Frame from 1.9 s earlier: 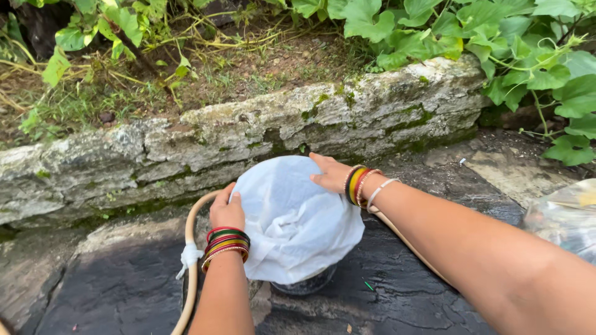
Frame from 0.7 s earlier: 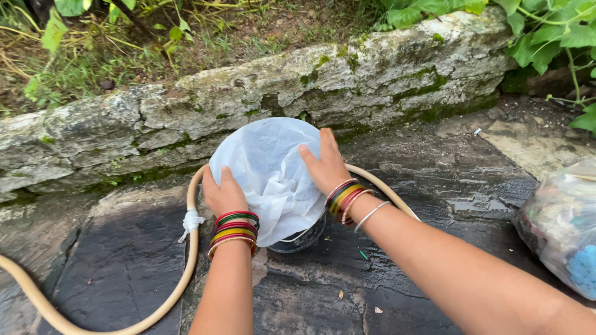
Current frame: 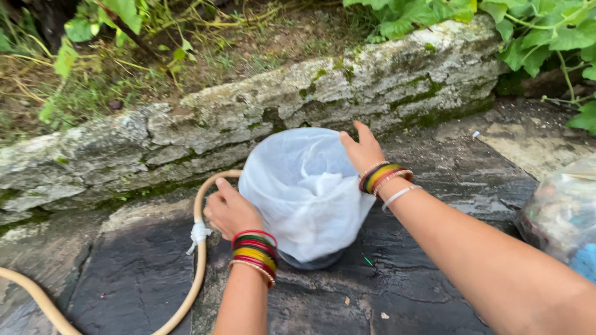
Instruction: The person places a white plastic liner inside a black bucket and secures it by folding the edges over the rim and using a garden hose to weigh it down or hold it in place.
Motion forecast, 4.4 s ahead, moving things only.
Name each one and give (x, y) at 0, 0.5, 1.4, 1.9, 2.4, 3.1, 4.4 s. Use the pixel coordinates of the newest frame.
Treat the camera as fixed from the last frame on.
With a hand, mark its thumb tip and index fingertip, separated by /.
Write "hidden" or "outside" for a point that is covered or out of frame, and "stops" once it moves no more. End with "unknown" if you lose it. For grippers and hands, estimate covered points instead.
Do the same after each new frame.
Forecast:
white plastic liner bag: (305, 193) (307, 202) (317, 208) (315, 196) (317, 198) (321, 184) (299, 168)
left hand: (223, 183)/(229, 195) (241, 178)/(240, 171) (250, 188)/(246, 180) (239, 194)/(244, 201) (252, 208)/(255, 217) (279, 177)/(267, 167) (276, 192)/(259, 171)
right hand: (343, 137)/(357, 124) (335, 147)/(338, 132) (334, 148)/(337, 144) (348, 144)/(354, 145) (344, 147)/(352, 143) (305, 210)/(303, 173) (293, 234)/(284, 198)

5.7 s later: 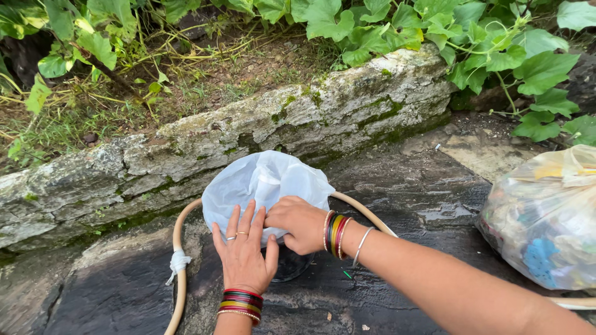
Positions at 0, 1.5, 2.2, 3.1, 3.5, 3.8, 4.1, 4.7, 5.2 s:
white plastic liner bag: (264, 189) (265, 209) stops
full translucent garbage bag: (544, 219) (544, 219) (544, 219) outside outside (510, 295) (465, 289) (463, 282) (464, 273)
left hand: (272, 237)/(261, 208) (342, 207)/(320, 172) (517, 195)/(494, 163) (531, 221)/(504, 182) (560, 214)/(502, 155) (463, 265)/(420, 230) (403, 266)/(383, 237) (402, 243)/(394, 232) (400, 242)/(399, 232)
right hand: (285, 239)/(264, 225) (346, 212)/(321, 178) (528, 208)/(499, 171) (588, 185)/(563, 176) (563, 183)/(516, 170) (463, 243)/(443, 237) (418, 245)/(406, 234) (436, 277)/(425, 273) (430, 241)/(426, 234)

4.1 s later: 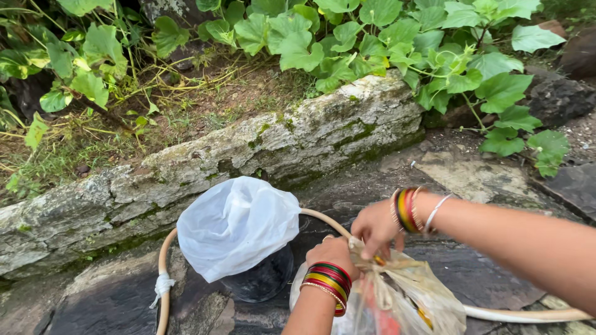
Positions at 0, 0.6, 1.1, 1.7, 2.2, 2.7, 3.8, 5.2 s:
full translucent garbage bag: (391, 298) (386, 290) (384, 282) (385, 283) (385, 282) (385, 285) (379, 280) (442, 190)
left hand: (362, 278)/(348, 251) (362, 257)/(357, 247) (360, 256)/(360, 247) (357, 245)/(351, 234) (352, 254)/(345, 235) (355, 258)/(349, 249) (306, 243)/(308, 260) (384, 219)/(388, 238)
right hand: (371, 259)/(365, 249) (385, 288)/(375, 284) (380, 255)/(377, 248) (367, 255)/(368, 251) (362, 257)/(360, 250) (361, 256)/(357, 253) (351, 225)/(356, 236) (437, 114)/(436, 120)

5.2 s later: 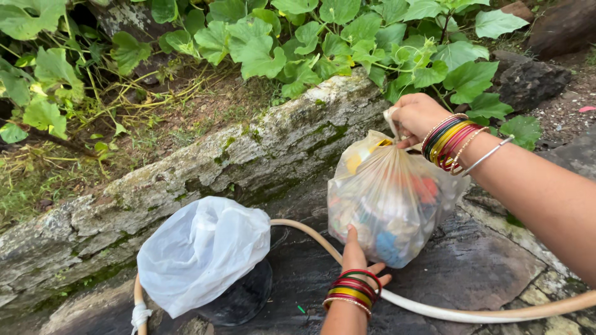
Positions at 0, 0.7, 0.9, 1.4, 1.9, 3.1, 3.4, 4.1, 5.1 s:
white plastic liner bag: (203, 253) (203, 253) (203, 253) (203, 253) (203, 253) (203, 253) (203, 253) (218, 232) (224, 231)
full translucent garbage bag: (393, 198) (437, 189) (445, 193) (443, 198) (438, 197) (419, 202) stops
left hand: (348, 225)/(357, 243) (395, 209)/(399, 229) (401, 212)/(404, 231) (399, 213)/(404, 230) (385, 215)/(397, 230) (331, 177)/(339, 190) (280, 180)/(260, 173) (200, 278)/(172, 243) (203, 278)/(164, 256)
right hand: (389, 114)/(389, 119) (442, 105)/(442, 111) (452, 110)/(450, 115) (449, 126)/(444, 126) (435, 133)/(437, 133) (366, 117)/(378, 103) (305, 131)/(317, 110) (206, 277)/(198, 244) (209, 280)/(213, 254)

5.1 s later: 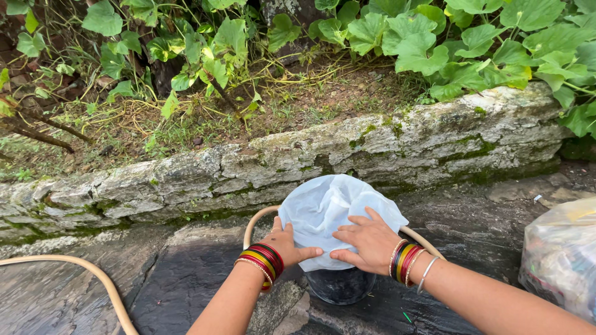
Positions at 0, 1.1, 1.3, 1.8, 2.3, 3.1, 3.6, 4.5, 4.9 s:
white plastic liner bag: (337, 218) (341, 267) (334, 266) (336, 272) (338, 274) (344, 265) (344, 262) (341, 262) (337, 248)
black bucket: (340, 281) (331, 294) (332, 301) (337, 265) outside stops
left hand: (321, 253)/(285, 221) (307, 217)/(281, 208) (309, 219)/(299, 221) (291, 224)/(294, 223) (282, 229)/(283, 233) (278, 232)/(281, 233) (283, 239)/(281, 239) (271, 222)/(264, 234) (261, 198)/(270, 198)
right hand: (334, 257)/(336, 234) (346, 333)/(333, 322) (327, 286)/(331, 276) (325, 215)/(336, 214) (340, 213)/(339, 219) (368, 196)/(368, 195) (370, 193)/(365, 198) (372, 207)/(375, 219) (374, 174)/(370, 192)

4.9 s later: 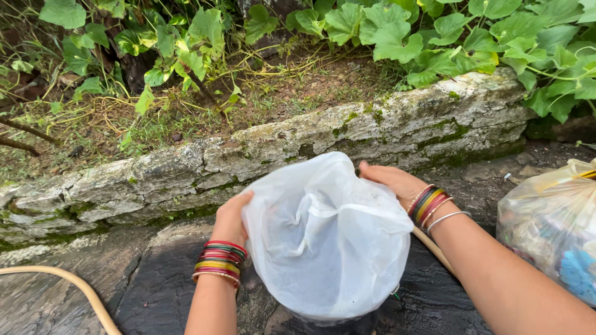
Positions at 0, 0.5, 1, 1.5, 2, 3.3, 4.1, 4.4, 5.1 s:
white plastic liner bag: (326, 237) (327, 228) (337, 202) (365, 197) (361, 190) (373, 179) (310, 184) (317, 182) (312, 184)
left hand: (249, 190)/(258, 191) (237, 191)/(253, 185) (259, 192)/(274, 196) (307, 164)/(305, 189) (320, 166)/(301, 150) (284, 180)/(309, 174) (255, 201)/(259, 192) (249, 202)/(269, 191) (253, 192)/(277, 182)
right hand: (361, 161)/(357, 179) (374, 168)/(359, 172) (375, 178)/(347, 190) (378, 173)/(348, 179) (362, 168)/(335, 175) (398, 161)/(371, 153) (380, 169)/(361, 180) (368, 180)/(361, 189) (310, 218)/(314, 205)

